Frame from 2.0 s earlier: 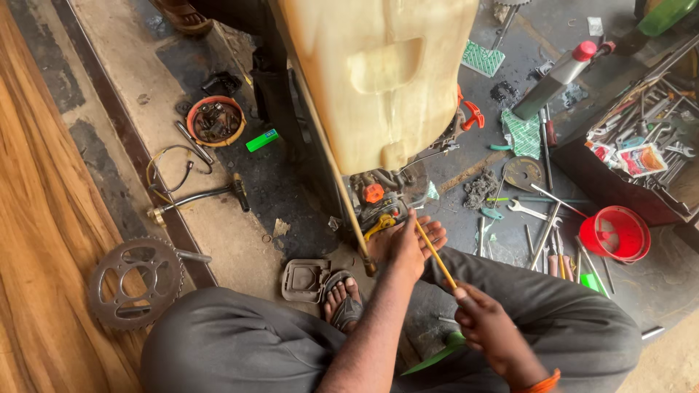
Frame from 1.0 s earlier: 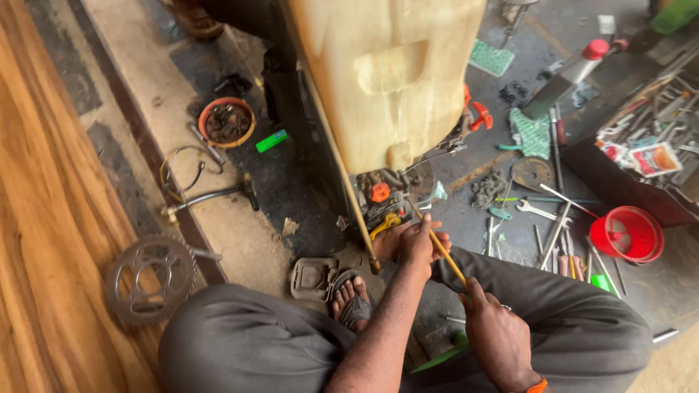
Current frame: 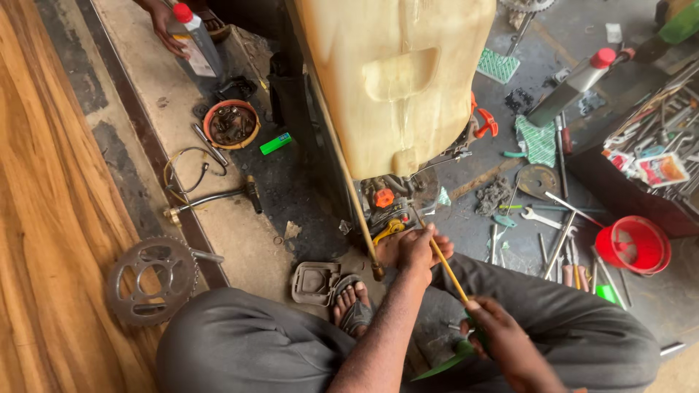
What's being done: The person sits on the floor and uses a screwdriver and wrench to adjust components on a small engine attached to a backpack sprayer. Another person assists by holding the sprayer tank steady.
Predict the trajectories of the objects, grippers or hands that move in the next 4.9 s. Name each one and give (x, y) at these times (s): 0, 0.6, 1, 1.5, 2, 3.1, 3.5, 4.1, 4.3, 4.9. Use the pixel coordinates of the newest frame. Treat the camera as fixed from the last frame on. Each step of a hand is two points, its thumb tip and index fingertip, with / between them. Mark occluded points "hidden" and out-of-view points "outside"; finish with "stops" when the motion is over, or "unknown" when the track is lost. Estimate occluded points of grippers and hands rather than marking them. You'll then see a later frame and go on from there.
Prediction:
long yellow-shaft screwdriver with green handle: (455, 282) (450, 277) (445, 273) (435, 268) (434, 250) (501, 187) (489, 191) (467, 193) stops
backpack sprayer with cream tank and small engine: (395, 109) (395, 109) (395, 109) (395, 109) (395, 109) (395, 109) (395, 109) (381, 92) (391, 97) (395, 102)
left hand: (431, 222)/(438, 230) (425, 227)/(436, 229) (428, 229)/(437, 230) (428, 220)/(434, 228) (412, 206)/(421, 211) (428, 196)/(412, 191) (309, 164)/(308, 165) (298, 171)/(304, 170) (297, 171)/(302, 171) (298, 176)/(299, 175)
right hand: (468, 307)/(465, 304) (475, 255)/(479, 248) (418, 195)/(422, 204) (448, 208)/(459, 209) (439, 220)/(439, 231) (489, 199)/(488, 197) (480, 199)/(489, 189) (377, 223)/(370, 197) (381, 225)/(373, 201) (374, 222)/(368, 200)

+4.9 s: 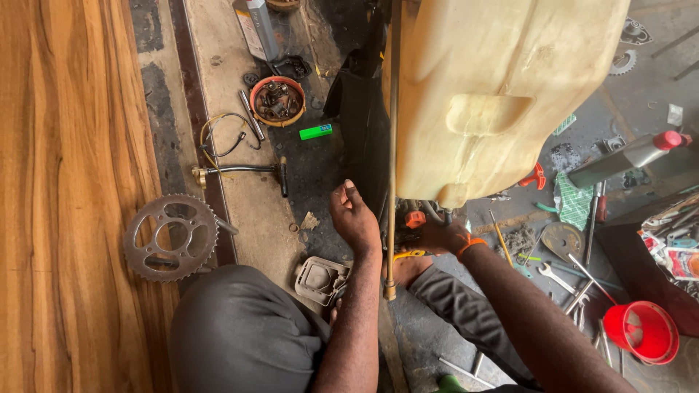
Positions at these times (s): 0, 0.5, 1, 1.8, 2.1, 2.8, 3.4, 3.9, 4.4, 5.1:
long yellow-shaft screwdriver with green handle: (505, 248) (505, 248) (505, 248) (505, 248) (505, 248) (505, 248) (505, 248) (512, 246) (517, 240) (507, 309)
backpack sprayer with cream tank and small engine: (475, 136) (478, 132) (486, 123) (480, 113) (466, 125) (469, 112) (458, 111) (449, 112) (466, 121) (466, 121)
left hand: (350, 182)/(348, 182) (408, 185)/(374, 171) (437, 188)/(378, 168) (459, 161)/(396, 171) (446, 140)/(396, 162) (437, 132)/(402, 142) (438, 123)/(403, 121) (425, 119)/(380, 102) (426, 121)/(396, 119) (510, 248)/(517, 252)
right hand: (403, 248)/(401, 224) (404, 245)/(407, 227) (434, 238)/(434, 223) (476, 207)/(471, 203) (484, 192)/(476, 197) (507, 160)/(498, 160) (536, 241)/(537, 216) (517, 288)/(533, 291) (519, 281)/(536, 276) (527, 339)/(520, 324)

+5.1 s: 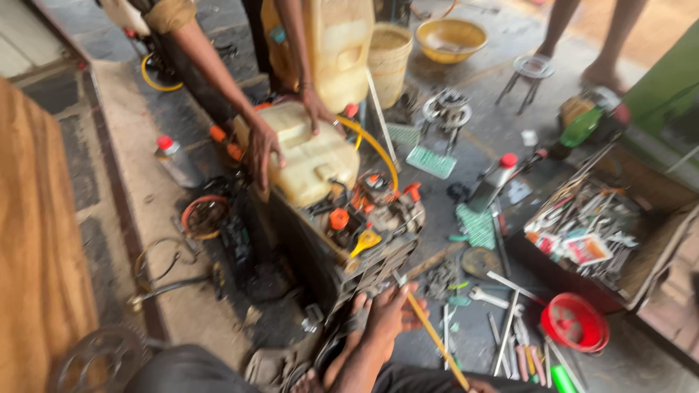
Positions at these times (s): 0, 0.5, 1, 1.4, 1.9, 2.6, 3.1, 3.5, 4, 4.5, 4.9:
long yellow-shaft screwdriver with green handle: (439, 344) (429, 327) (428, 323) (428, 327) (429, 324) (438, 311) (435, 307) (432, 302) (429, 294) (463, 304) (458, 323)
black control housing with yellow lever: (366, 240) (366, 240) (366, 240) (366, 240) (365, 231) (359, 228) stops
left hand: (404, 285)/(416, 286) (391, 272)/(402, 272) (387, 271)/(394, 268) (372, 249)/(355, 228) (362, 242)/(354, 228) (372, 246)/(348, 219) stops
right hand: (470, 368)/(462, 355) (466, 375)/(448, 366) (461, 370)/(453, 358) (470, 368)/(443, 363) (469, 361)/(456, 356) (476, 360)/(479, 341) (473, 350)/(472, 335) (461, 336)/(466, 327) (449, 318)/(454, 308) (476, 319)/(477, 312) (473, 340)/(474, 334)

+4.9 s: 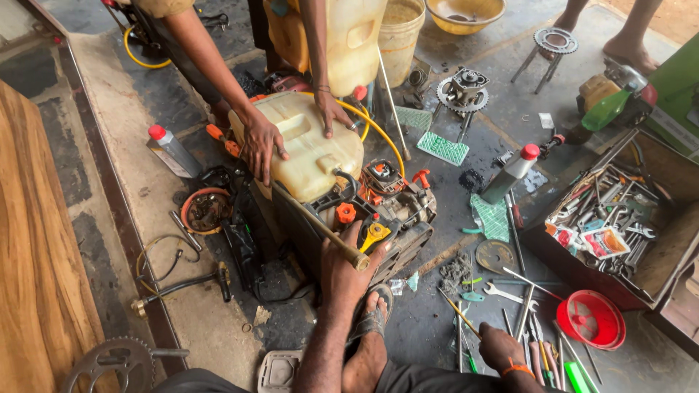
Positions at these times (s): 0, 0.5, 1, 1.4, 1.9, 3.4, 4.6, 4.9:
long yellow-shaft screwdriver with green handle: (467, 322) (441, 310) (466, 302) (462, 313) (509, 259) (498, 247) (506, 300) (484, 316)
black control housing with yellow lever: (376, 233) (370, 229) (365, 229) (360, 229) (361, 233) (356, 234) (356, 214) (356, 214)
left hand: (387, 247)/(359, 222) (384, 243)/(354, 220) (378, 239)/(345, 219) (373, 239)/(340, 220) (374, 243)/(345, 225) (371, 243)/(326, 226) (363, 293)/(372, 288) (369, 293)/(364, 288)
right hand: (482, 340)/(483, 334) (460, 340)/(460, 323) (480, 321)/(481, 318) (476, 326)/(476, 324) (524, 276)/(514, 260) (476, 233)/(459, 244) (482, 292)/(469, 306) (460, 313)/(470, 320)

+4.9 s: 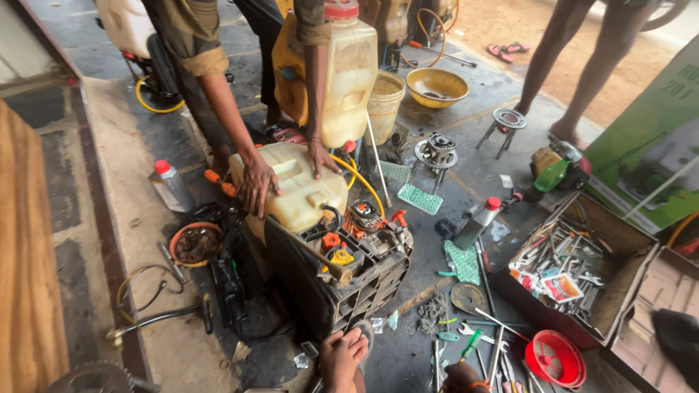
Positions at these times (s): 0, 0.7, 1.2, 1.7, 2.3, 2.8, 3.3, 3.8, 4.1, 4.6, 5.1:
long yellow-shaft screwdriver with green handle: (461, 362) (432, 378) stops
black control housing with yellow lever: (340, 258) (344, 268) (345, 271) (386, 238) (408, 244) (405, 243) (407, 240) (393, 240) (381, 243) (372, 248) (372, 250)
left hand: (349, 337)/(344, 332) (346, 337)/(347, 333) (343, 338)/(348, 333) (356, 312)/(356, 300) (389, 245)/(386, 242) (393, 248)/(393, 243) (402, 250)/(393, 243) (412, 251)/(384, 243) (397, 251)/(380, 251) (392, 256)/(379, 255) (392, 258)/(383, 255)
right hand: (438, 359)/(448, 367) (317, 305)/(344, 259) (319, 291)/(339, 261) (381, 234)/(390, 233) (420, 243)/(410, 248) (410, 249)/(410, 250) (418, 251)/(406, 255) (415, 267)/(403, 252) (446, 269)/(410, 261) (499, 365)/(515, 365) (482, 387)/(488, 388)

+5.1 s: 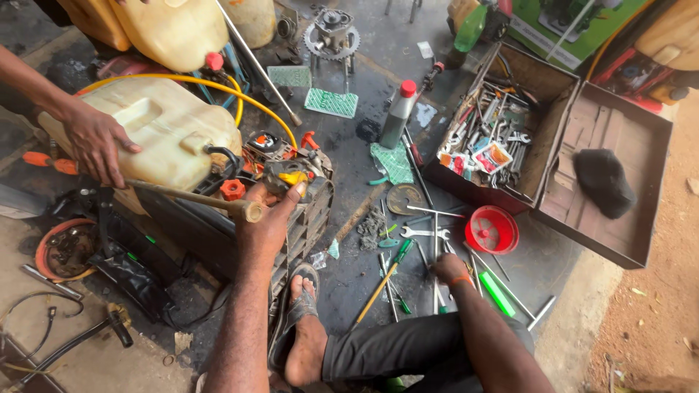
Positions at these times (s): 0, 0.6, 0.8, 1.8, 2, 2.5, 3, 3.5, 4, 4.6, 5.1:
black control housing with yellow lever: (287, 179) (286, 176) (291, 173) (280, 175) (280, 166) (299, 155) (289, 153) (299, 158) (300, 152) stops
long steel T-handle socket wrench: hidden hidden hidden hidden hidden hidden hidden hidden (540, 255) (436, 153) (428, 149)
left hand: (301, 187)/(291, 186) (299, 184)/(292, 185) (300, 184)/(293, 188) (290, 179)/(285, 177) (291, 178)/(281, 180) (305, 165)/(295, 155) (304, 162)/(294, 161) (311, 168)/(300, 175) (310, 166)/(304, 171) stops
right hand: (430, 269)/(435, 267) (430, 258)/(433, 259) (440, 267)/(440, 262) (480, 313)/(486, 304) (479, 312)/(484, 308) (462, 337)/(467, 333) (492, 328)/(499, 332) (523, 315)/(522, 325) (593, 234)/(571, 250) (563, 122)/(515, 166) (548, 121)/(500, 163)

